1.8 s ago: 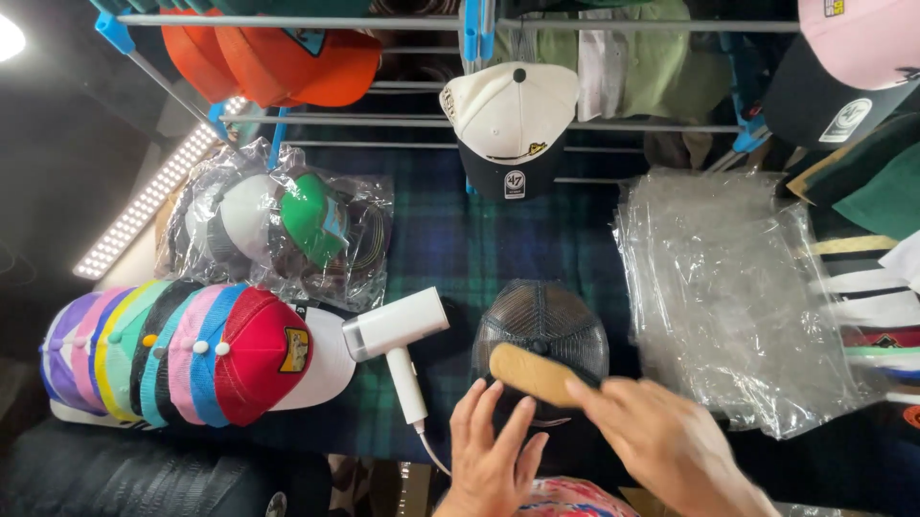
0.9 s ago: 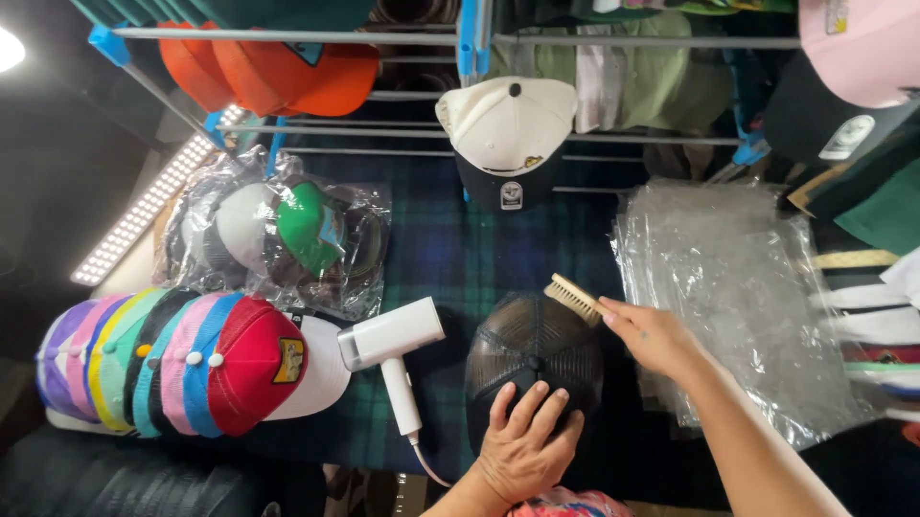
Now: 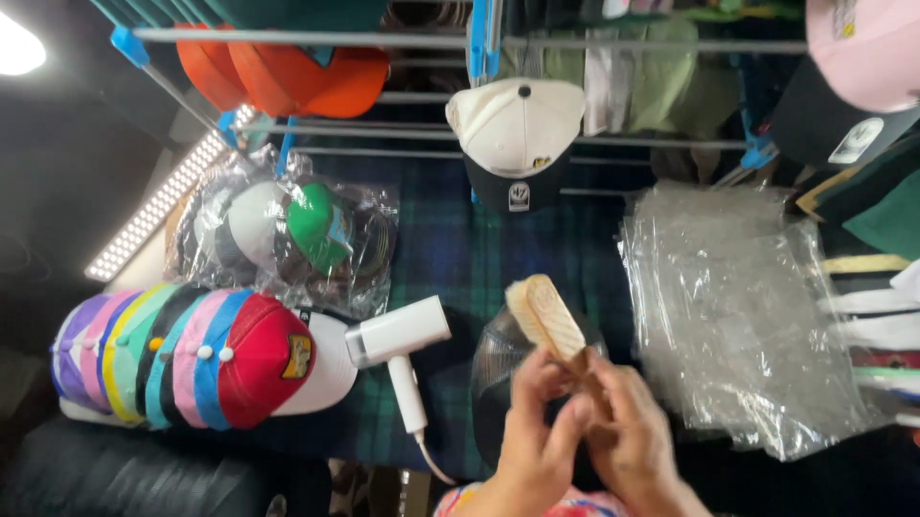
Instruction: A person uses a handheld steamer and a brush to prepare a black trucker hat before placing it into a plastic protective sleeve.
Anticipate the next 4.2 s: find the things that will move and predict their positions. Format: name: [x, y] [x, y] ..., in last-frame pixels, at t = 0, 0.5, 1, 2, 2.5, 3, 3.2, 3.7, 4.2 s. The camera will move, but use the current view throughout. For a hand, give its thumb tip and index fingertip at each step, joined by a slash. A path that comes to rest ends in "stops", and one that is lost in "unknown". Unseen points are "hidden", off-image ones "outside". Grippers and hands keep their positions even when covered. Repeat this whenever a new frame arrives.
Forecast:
wooden brush: [556, 327] [559, 364] [567, 317] [522, 300] [450, 349] [465, 374] [463, 400] [492, 380] [570, 278]
left hand: [576, 403]/[552, 355] [533, 383]/[534, 342] [527, 336]/[546, 312] [501, 327]/[512, 308] [439, 385]/[438, 360] [461, 409]/[453, 377] [455, 412]/[450, 388] [514, 425]/[507, 401] [513, 433]/[471, 384]
right hand: [587, 391]/[598, 350] [545, 413]/[540, 400] [541, 412]/[541, 407] [543, 412]/[541, 404] [546, 410]/[540, 402] [548, 409]/[541, 399] [547, 408]/[540, 400] [528, 441]/[523, 382] [590, 282]/[588, 293]

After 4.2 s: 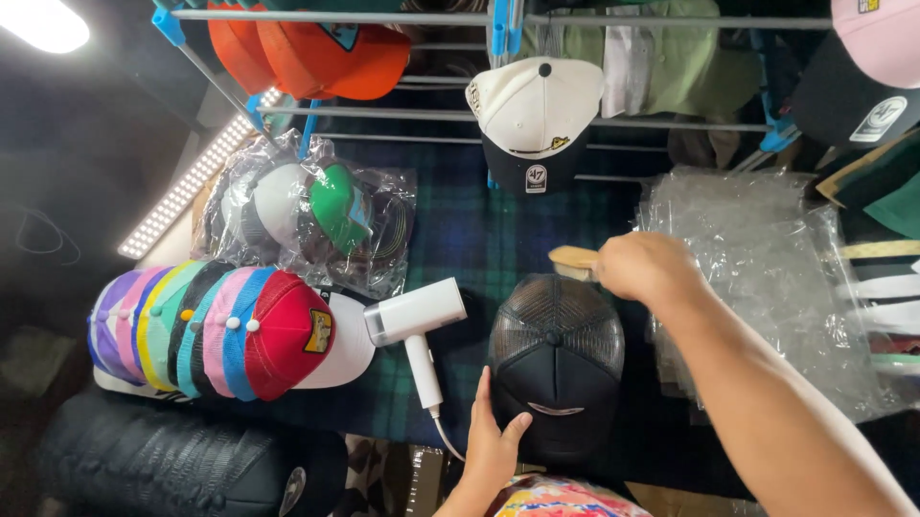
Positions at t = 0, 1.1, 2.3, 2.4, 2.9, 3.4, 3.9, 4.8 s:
wooden brush: [582, 263] [648, 345] [587, 437] [533, 454] [646, 436] [678, 435] [670, 412] [652, 381]
left hand: [524, 416]/[483, 369] [524, 415]/[483, 368] [507, 407]/[488, 374] [480, 400]/[490, 387] [496, 398]/[496, 403] [496, 401]/[498, 403] [500, 412]/[500, 408] [494, 411]/[478, 391]
right hand: [601, 266]/[600, 278] [656, 390]/[643, 384] [626, 478]/[633, 451] [576, 481]/[576, 447] [665, 489]/[676, 474] [693, 484]/[697, 470] [685, 467]/[697, 453] [664, 426]/[656, 433]

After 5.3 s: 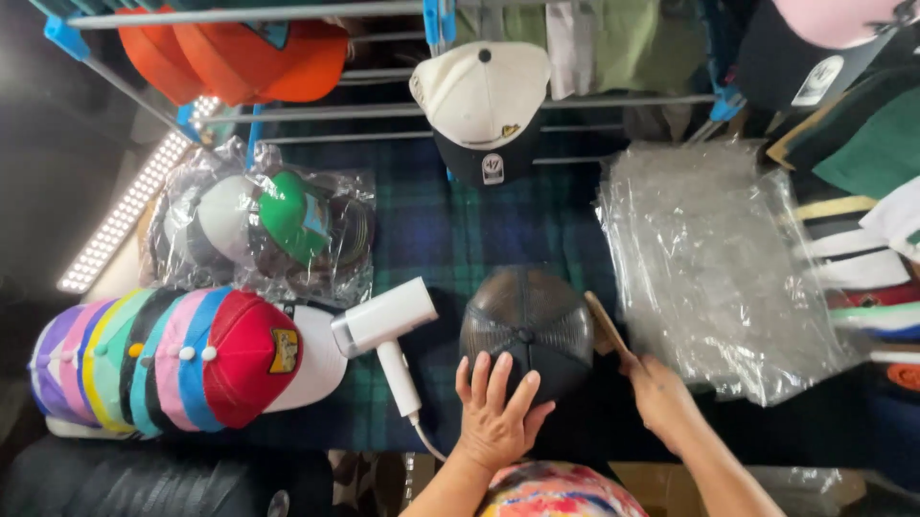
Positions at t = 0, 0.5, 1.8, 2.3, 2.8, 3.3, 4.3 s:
wooden brush: [608, 330] [595, 295] hidden [632, 424] stops
black trucker hat with oval patch: [526, 352] [526, 352] [531, 363] [533, 362] [540, 367] [539, 366] [526, 380]
left hand: [552, 411]/[538, 382] [553, 413]/[540, 384] [466, 347]/[461, 321] [470, 349]/[460, 313] [463, 342]/[467, 320] [455, 348]/[458, 317] [441, 358]/[448, 329]
right hand: [633, 360]/[626, 384] [622, 322]/[622, 357] [596, 327]/[593, 302] [588, 326]/[594, 288] [602, 323]/[593, 289] [601, 320]/[594, 289] [618, 304]/[611, 310]

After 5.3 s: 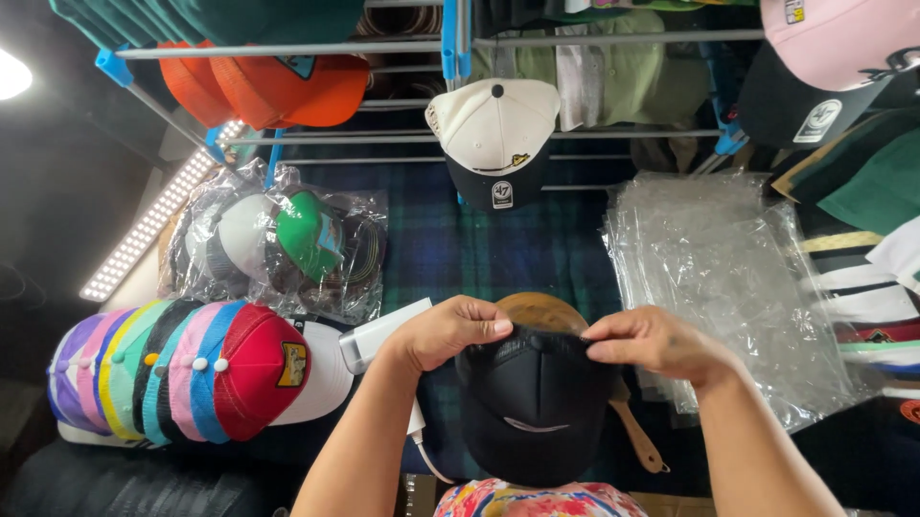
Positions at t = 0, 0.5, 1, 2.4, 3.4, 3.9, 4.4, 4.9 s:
black trucker hat with oval patch: [535, 399] [549, 399] [560, 394] outside outside hidden hidden hidden
left hand: [511, 330]/[513, 335] [514, 318]/[515, 324] [457, 356]/[465, 345] outside outside unknown
right hand: [596, 357]/[575, 337] [628, 323]/[587, 326] [635, 348]/[621, 310] outside unknown

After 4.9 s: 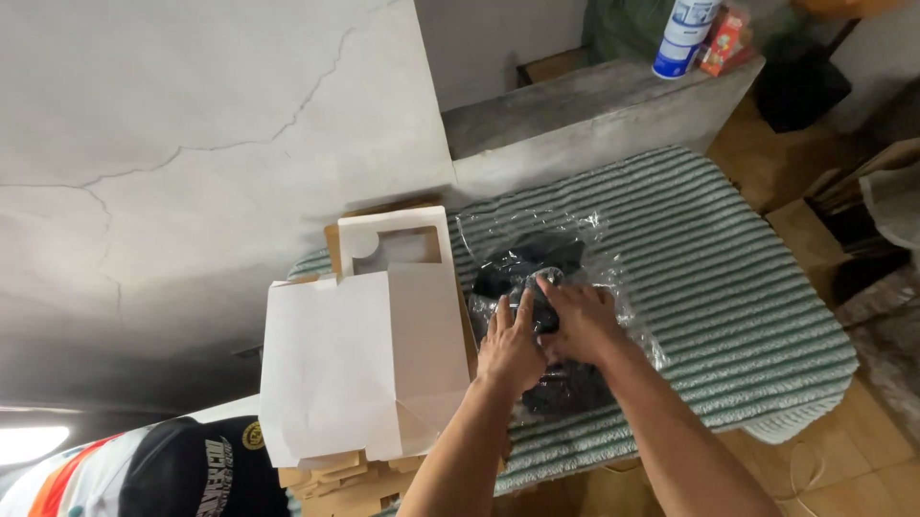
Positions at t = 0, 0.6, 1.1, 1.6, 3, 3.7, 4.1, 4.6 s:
black trucker hat with oval patch: [558, 359] [598, 457] outside outside outside outside hidden outside
clear plastic sleeve: [572, 353] [598, 447] outside outside outside outside outside outside
left hand: [539, 354]/[527, 297] [549, 459]/[542, 450] outside outside outside unknown
right hand: [543, 343]/[544, 286] [620, 401]/[624, 368] outside outside outside outside outside outside

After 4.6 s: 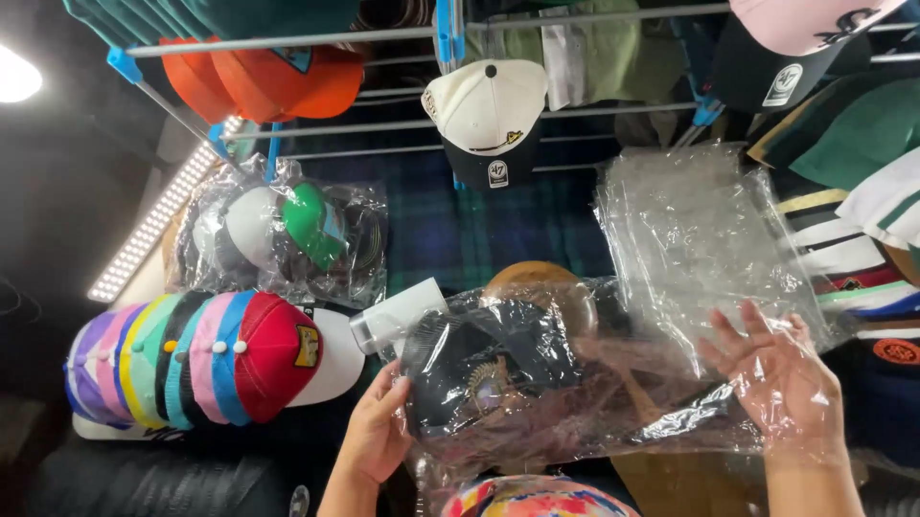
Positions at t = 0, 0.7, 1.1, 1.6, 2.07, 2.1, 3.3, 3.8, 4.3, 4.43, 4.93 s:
black trucker hat with oval patch: [492, 376] [515, 364] [586, 340] [746, 272] [916, 411] [905, 420] [812, 440] [788, 444] [785, 456] [831, 470] [742, 404]
clear plastic sleeve: [589, 373] [574, 371] [554, 355] [580, 324] [556, 318] [557, 315] [557, 301] [566, 320] [623, 321] [682, 271] [716, 270]
left hand: [403, 376]/[412, 359] [436, 321]/[432, 315] [407, 325]/[401, 332] [393, 343]/[395, 341] [388, 365]/[388, 373] [394, 367]/[394, 374] [469, 278]/[447, 235] [470, 358]/[467, 311] [538, 264]/[547, 236] [663, 157]/[680, 137] [716, 258]/[687, 225]
right hand: [779, 338]/[779, 329] [605, 352]/[593, 340] [662, 329]/[641, 306] [803, 298]/[782, 290] [802, 317]/[809, 346] [793, 321]/[798, 349] [687, 309]/[671, 316] [751, 340]/[734, 318] [782, 371]/[773, 362] [817, 353]/[807, 346] [800, 359]/[795, 355]

